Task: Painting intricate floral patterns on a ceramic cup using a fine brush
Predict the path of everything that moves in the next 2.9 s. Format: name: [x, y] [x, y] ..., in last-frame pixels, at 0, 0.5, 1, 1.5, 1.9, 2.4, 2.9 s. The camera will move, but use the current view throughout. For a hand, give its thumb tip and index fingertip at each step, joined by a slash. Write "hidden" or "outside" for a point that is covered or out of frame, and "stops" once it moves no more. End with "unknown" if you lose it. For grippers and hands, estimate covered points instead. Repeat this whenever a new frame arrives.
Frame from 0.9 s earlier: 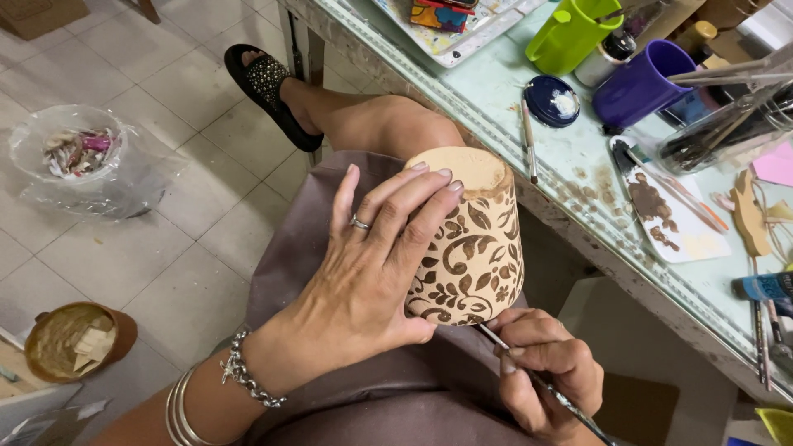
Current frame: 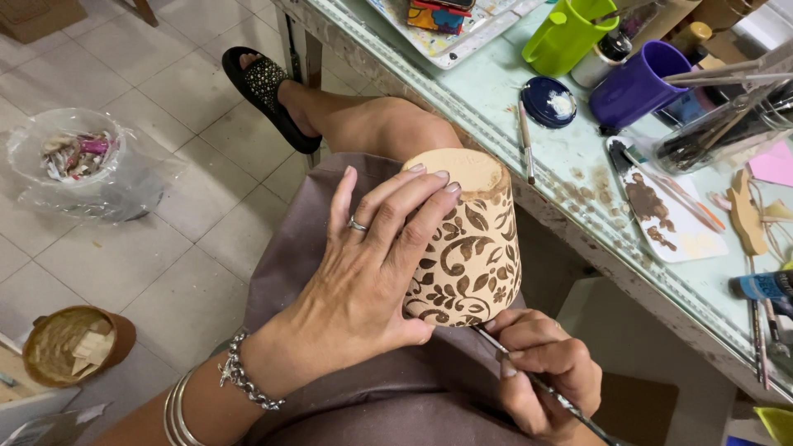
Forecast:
beige ceramic cup with brown floral pattern: [463, 239] [463, 239] [463, 240] [463, 240] [463, 240] [463, 238] [465, 222]
fine dark-handled paintbrush: [545, 387] [548, 386] [543, 388] [545, 387] [547, 388] [559, 388] [559, 397]
left hand: [424, 328]/[451, 196] [425, 329]/[451, 196] [425, 329]/[450, 197] [425, 327]/[450, 196] [425, 328]/[449, 193] [434, 339]/[449, 190] [431, 330]/[426, 186]
right hand: [510, 368]/[521, 365] [512, 363]/[522, 363] [504, 370]/[512, 367] [507, 366]/[518, 364] [510, 367]/[517, 369] [535, 374]/[547, 375] [538, 379]/[554, 381]

